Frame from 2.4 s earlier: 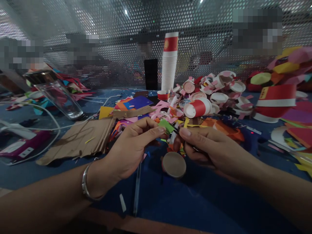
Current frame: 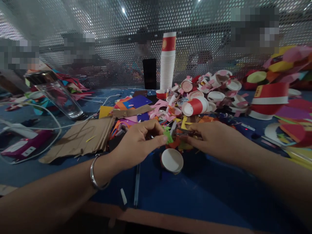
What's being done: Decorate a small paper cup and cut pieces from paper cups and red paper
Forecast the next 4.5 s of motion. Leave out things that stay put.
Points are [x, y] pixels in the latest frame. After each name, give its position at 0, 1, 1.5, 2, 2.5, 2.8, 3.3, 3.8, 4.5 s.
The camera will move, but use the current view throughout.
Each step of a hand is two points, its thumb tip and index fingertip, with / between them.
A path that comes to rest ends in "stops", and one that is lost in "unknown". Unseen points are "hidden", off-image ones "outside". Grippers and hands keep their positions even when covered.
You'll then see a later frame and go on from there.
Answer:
small cut-down paper cup with green paper cover: [172, 160] hidden hidden hidden [172, 157] [173, 135] [171, 131] [174, 129] [178, 141]
scissors: [186, 133] [193, 134] [189, 133] [192, 134] [189, 134] [190, 135] hidden hidden hidden
left hand: [170, 136]/[165, 141] [198, 161]/[188, 160] [207, 183]/[212, 169] [188, 154]/[187, 146] [179, 170]/[176, 151] [181, 148]/[179, 126] [178, 143]/[177, 115] [176, 128]/[166, 129] [187, 140]/[178, 144]
right hand: [185, 135]/[193, 140] [191, 136]/[193, 132] [187, 134]/[193, 132] [190, 136]/[193, 131] [189, 135]/[193, 130] [190, 135]/[195, 132] [179, 128]/[180, 133] [180, 127]/[180, 125] [184, 120]/[187, 128]

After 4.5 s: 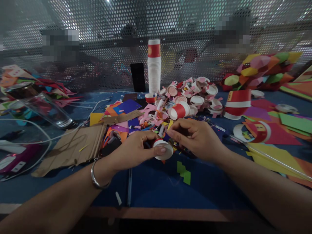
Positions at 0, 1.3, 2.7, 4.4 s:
small cut-down paper cup with green paper cover: [163, 150] [160, 134] [166, 135] [168, 138]
dark blue hot glue gun: [215, 131] [214, 137] [257, 141] [226, 149]
left hand: [170, 149]/[164, 150] [161, 136]/[159, 130] [163, 136]/[165, 131] [168, 145]/[167, 129]
right hand: [167, 131]/[170, 137] [213, 133]/[220, 140] [246, 130]/[243, 137] [209, 157]/[220, 172]

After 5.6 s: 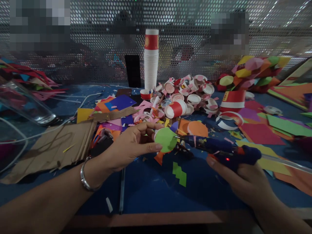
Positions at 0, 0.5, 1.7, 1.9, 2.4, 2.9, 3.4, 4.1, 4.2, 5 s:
small cut-down paper cup with green paper cover: [165, 140] [163, 136] [163, 134] [162, 134] [160, 139] [160, 139] [161, 140] [161, 141] [161, 141] [154, 129]
dark blue hot glue gun: [226, 151] [229, 154] [216, 158] [220, 160] [223, 162] [218, 160] [214, 161] [216, 161] [216, 161] [213, 137]
left hand: [165, 147]/[164, 130] [165, 146]/[162, 125] [167, 147]/[160, 125] [168, 146]/[159, 124] [167, 150]/[157, 128] [165, 150]/[157, 129] [165, 151]/[158, 130] [165, 151]/[159, 130] [165, 151]/[159, 130] [153, 136]/[147, 122]
right hand: [208, 158]/[218, 174] [209, 162]/[218, 179] [205, 163]/[209, 177] [206, 164]/[211, 179] [209, 166]/[213, 181] [204, 165]/[203, 166] [203, 166]/[202, 170] unknown

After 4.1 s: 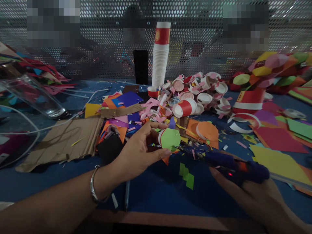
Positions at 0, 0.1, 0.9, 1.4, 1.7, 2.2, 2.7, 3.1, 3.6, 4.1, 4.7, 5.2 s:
small cut-down paper cup with green paper cover: [170, 140] [170, 140] [162, 127] [163, 128] [165, 132] [167, 135] [167, 136] [167, 135] [167, 135] [166, 136] [164, 133] [164, 132]
dark blue hot glue gun: [230, 165] [230, 165] [228, 139] [222, 144] stops
small green paper piece: [182, 170] [182, 170] [182, 170] [182, 170] [182, 170] [182, 170] [182, 170] [182, 170] [182, 170] [182, 170] [182, 170] [168, 163]
small green paper piece: [190, 182] [190, 182] [190, 182] [190, 182] [190, 182] [191, 183] [188, 178] [185, 174] stops
left hand: [174, 151]/[167, 128] [174, 151]/[167, 128] [161, 135]/[155, 120] [163, 136]/[158, 121] [165, 140]/[159, 122] [167, 144]/[163, 125] [167, 144]/[162, 125] [166, 142]/[160, 123] [165, 143]/[160, 123] [166, 143]/[161, 124] [166, 141]/[160, 122] [165, 140]/[159, 122]

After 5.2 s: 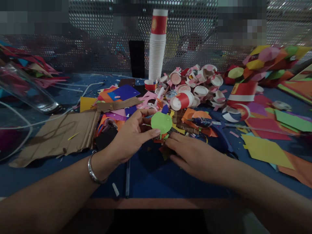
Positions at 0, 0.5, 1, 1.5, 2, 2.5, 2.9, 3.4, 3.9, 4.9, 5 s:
small cut-down paper cup with green paper cover: [161, 123] [157, 125] [158, 128] [162, 134] [165, 137] [166, 139] [166, 140] [166, 143] [167, 142] [159, 127] [159, 128]
small green paper piece: [166, 153] [169, 152] [172, 142] [178, 124] [176, 124] [175, 125] [174, 126] [174, 129] [175, 128] [160, 114] [161, 114]
left hand: [162, 130]/[156, 113] [162, 130]/[155, 114] [163, 131]/[156, 117] [165, 135]/[159, 123] [172, 140]/[160, 132] [175, 145]/[163, 135] [176, 146]/[167, 132] [177, 151]/[168, 136] [176, 147]/[169, 135] [165, 131]/[160, 123] [165, 132]/[160, 124]
right hand: [172, 153]/[168, 153] [173, 151]/[170, 154] [172, 142]/[174, 144] [174, 129]/[178, 127] [172, 130]/[176, 129] [170, 131]/[174, 130] [170, 133]/[174, 129] [167, 137]/[173, 131] [170, 132]/[173, 130] [183, 164]/[182, 162] [183, 164]/[183, 163]

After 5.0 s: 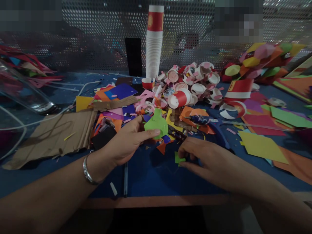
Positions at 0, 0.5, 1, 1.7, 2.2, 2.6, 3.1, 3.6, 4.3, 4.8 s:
small cut-down paper cup with green paper cover: [156, 126] [157, 128] [164, 134] [159, 130] [162, 135] [162, 135] [163, 131] [158, 121] [158, 125] [152, 125]
small green paper piece: [158, 112] [158, 113] [163, 118] [164, 117] [169, 123] [170, 124] [174, 127] [172, 124] [170, 132] [156, 137]
small green paper piece: [182, 159] [181, 149] [179, 142] [177, 130] [170, 138] [171, 138] [171, 139] [159, 135] [154, 137] [141, 132]
left hand: [163, 131]/[158, 122] [164, 133]/[160, 122] [170, 140]/[168, 126] [168, 136]/[165, 124] [171, 140]/[165, 128] [173, 140]/[163, 131] [171, 137]/[165, 127] [160, 124]/[156, 116] [158, 123]/[155, 117] [155, 122]/[152, 116]
right hand: [181, 161]/[181, 161] [181, 151]/[179, 151] [176, 140]/[172, 133] [178, 130]/[179, 128] [170, 142]/[174, 139] [169, 143]/[175, 140] [177, 128]/[180, 131] [180, 124]/[182, 132] [185, 155]/[175, 151] [176, 143]/[172, 144]

